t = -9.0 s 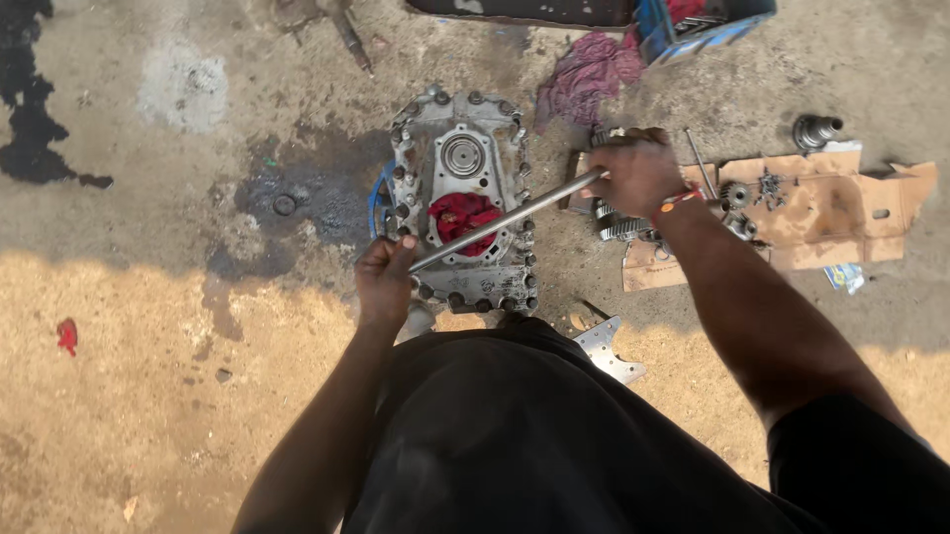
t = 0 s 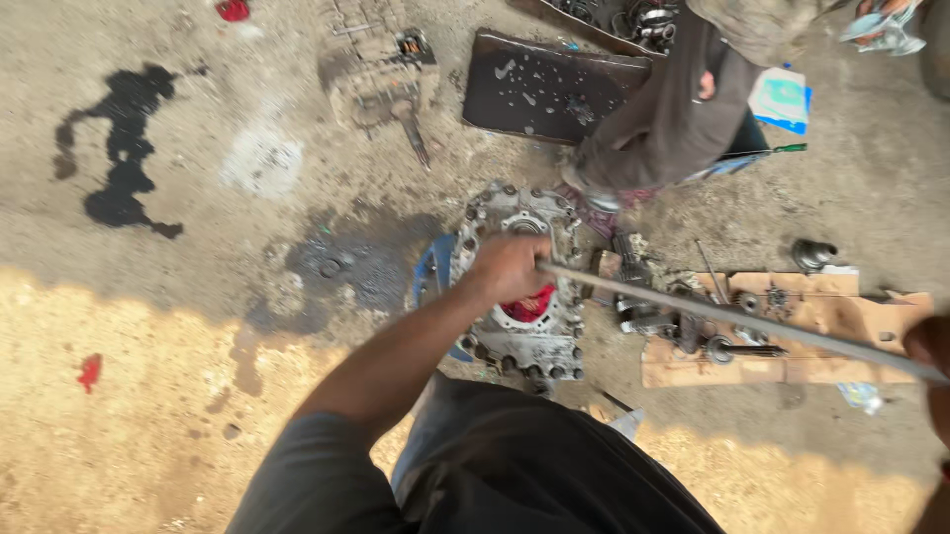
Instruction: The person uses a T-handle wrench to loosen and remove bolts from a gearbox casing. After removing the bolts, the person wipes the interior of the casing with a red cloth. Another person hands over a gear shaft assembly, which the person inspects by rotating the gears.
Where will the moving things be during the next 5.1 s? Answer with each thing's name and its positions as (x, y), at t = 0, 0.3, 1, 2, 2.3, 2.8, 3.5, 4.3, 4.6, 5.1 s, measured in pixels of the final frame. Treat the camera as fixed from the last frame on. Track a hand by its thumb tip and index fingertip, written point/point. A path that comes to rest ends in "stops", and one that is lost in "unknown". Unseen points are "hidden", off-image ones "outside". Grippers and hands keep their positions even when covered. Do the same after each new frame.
L-shaped metal socket wrench: (742, 319) (688, 407) (787, 410) (664, 400) (660, 397) (603, 380) (580, 314) (525, 267) stops
red cloth: (530, 303) (530, 303) (530, 303) (503, 267) (474, 276) (488, 406) (500, 435) (534, 392) (628, 330) (634, 347)
left hand: (560, 275)/(537, 270) (536, 349)/(515, 339) (534, 294)/(517, 260) (469, 308)/(461, 272) (424, 274)/(414, 270) (436, 375)/(451, 364) (474, 419)/(461, 416) (493, 370)/(487, 368) (601, 345)/(582, 334) (586, 360)/(574, 334)
right hand: outside (929, 429)/(908, 386) (876, 397)/(816, 396) (696, 405)/(685, 422) (670, 403)/(669, 422) (611, 392)/(616, 402) (596, 323)/(598, 322) (616, 408)/(616, 402) (586, 393)/(584, 319) (621, 340)/(601, 316)

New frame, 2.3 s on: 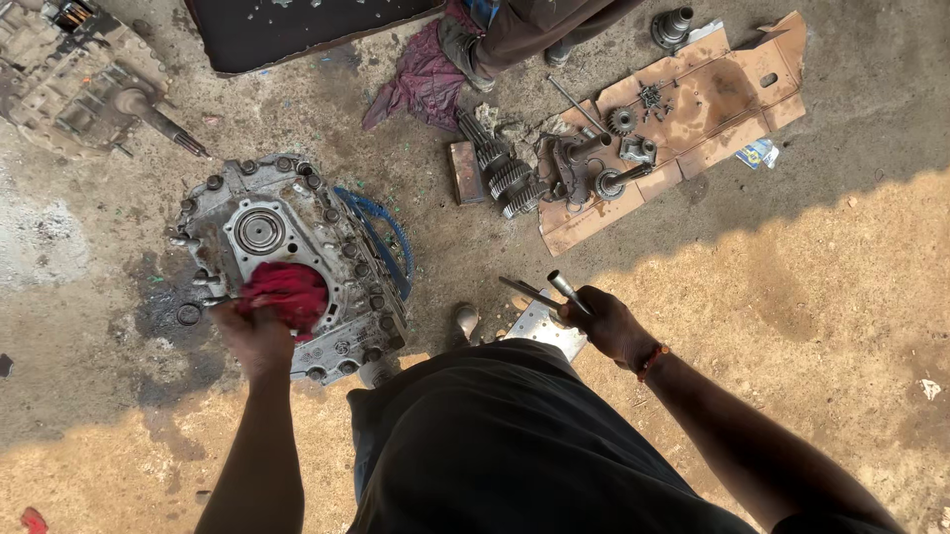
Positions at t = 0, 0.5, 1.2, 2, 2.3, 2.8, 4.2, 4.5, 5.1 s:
L-shaped metal socket wrench: (561, 291) (522, 279) (476, 222) (395, 204) stops
red cloth: (288, 295) (346, 436) (343, 484) (341, 444) (354, 382) (378, 388) (271, 313) (161, 245) (265, 342)
left hand: (262, 301)/(247, 303) (312, 407)/(325, 385) (352, 442)/(338, 445) (344, 391)/(335, 395) (419, 330)/(414, 309) (413, 351)/(414, 306) (337, 309)/(333, 283) (260, 236)/(217, 208) (350, 343)/(346, 327)
right hand: (560, 305)/(571, 318) (524, 297)/(536, 301) (484, 233)/(488, 229) (529, 315)/(534, 303) (427, 383)/(405, 296) (442, 308)/(431, 275) (526, 322)/(523, 310) (542, 310)/(542, 296) (521, 323)/(517, 305)

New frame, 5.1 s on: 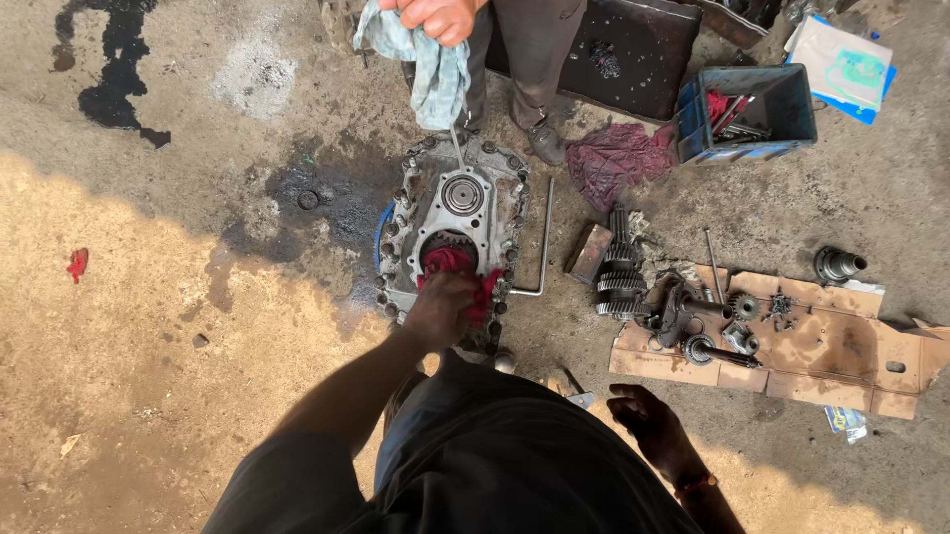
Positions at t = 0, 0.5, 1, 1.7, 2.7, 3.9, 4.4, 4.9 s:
red cloth: (460, 279) (361, 322) (468, 332) (446, 309) (449, 304) (452, 305) (455, 309) (468, 253)
left hand: (470, 322)/(477, 308) (362, 353)/(371, 334) (457, 346)/(458, 323) (443, 321)/(444, 291) (446, 321)/(446, 286) (447, 319)/(448, 284) (450, 338)/(453, 296) (463, 251)/(462, 212)
right hand: (615, 408)/(613, 392) (597, 395)/(597, 376) (603, 423)/(604, 404) (599, 421)/(605, 401) (603, 417)/(608, 400) (602, 414)/(608, 398) (605, 408)/(611, 389) (613, 363)/(622, 339)

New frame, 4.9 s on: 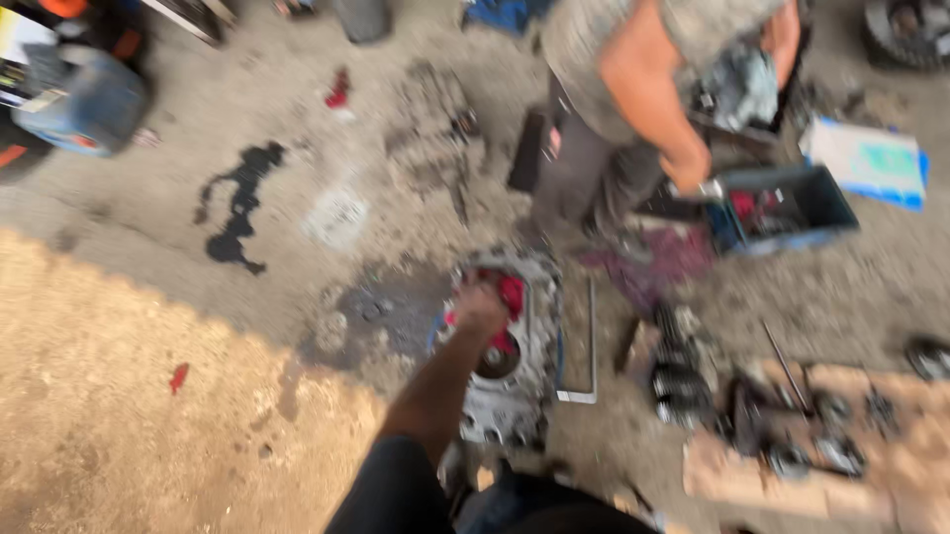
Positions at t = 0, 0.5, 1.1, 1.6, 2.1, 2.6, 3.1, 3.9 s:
red cloth: (500, 304) (487, 314) (457, 391) (364, 328) (459, 365) (448, 326) (451, 317) (406, 460)
left hand: (496, 302)/(494, 270) (511, 348)/(519, 319) (472, 432)/(485, 419) (363, 325)/(360, 314) (471, 394)/(472, 372) (474, 359)/(480, 322) (469, 339)/(464, 305) (434, 428)/(432, 421)
right hand: (646, 406)/(654, 385) (532, 439)/(520, 356) (574, 427)/(570, 391) (630, 429)/(638, 421) (639, 447)/(648, 435) (641, 422)/(649, 411) (659, 449)/(665, 436) (662, 471)/(671, 461)

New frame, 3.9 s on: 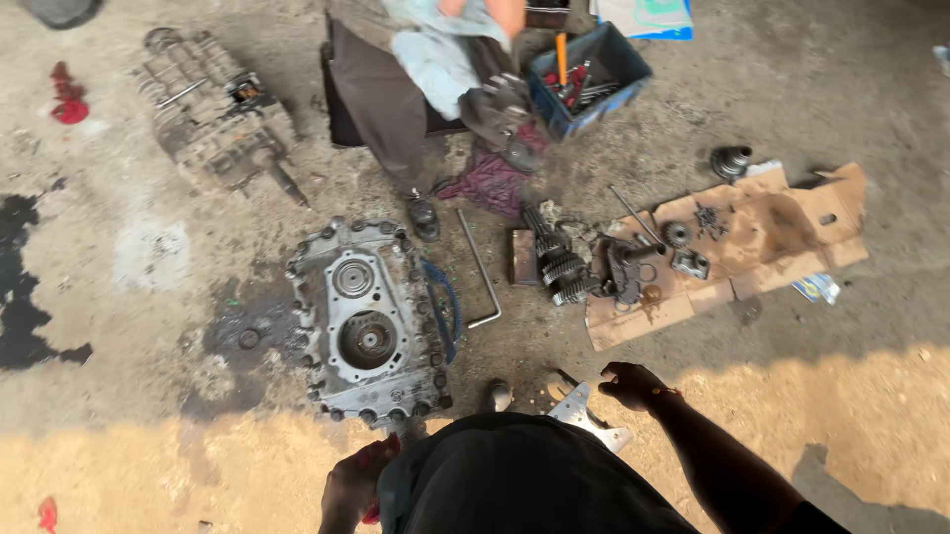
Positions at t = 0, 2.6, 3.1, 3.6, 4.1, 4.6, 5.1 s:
red cloth: (374, 497) hidden (384, 401) (414, 363) (359, 348) stops
gear shaft with bearing: (497, 96) (497, 96) (497, 96) (497, 96) (497, 96) (462, 64) (473, 90)
right hand: (597, 386)/(602, 373) (598, 383)/(603, 372) (578, 262)/(574, 251) (540, 203)/(529, 174) (503, 97)/(496, 72) (429, 26)/outside (510, 146)/(518, 140)

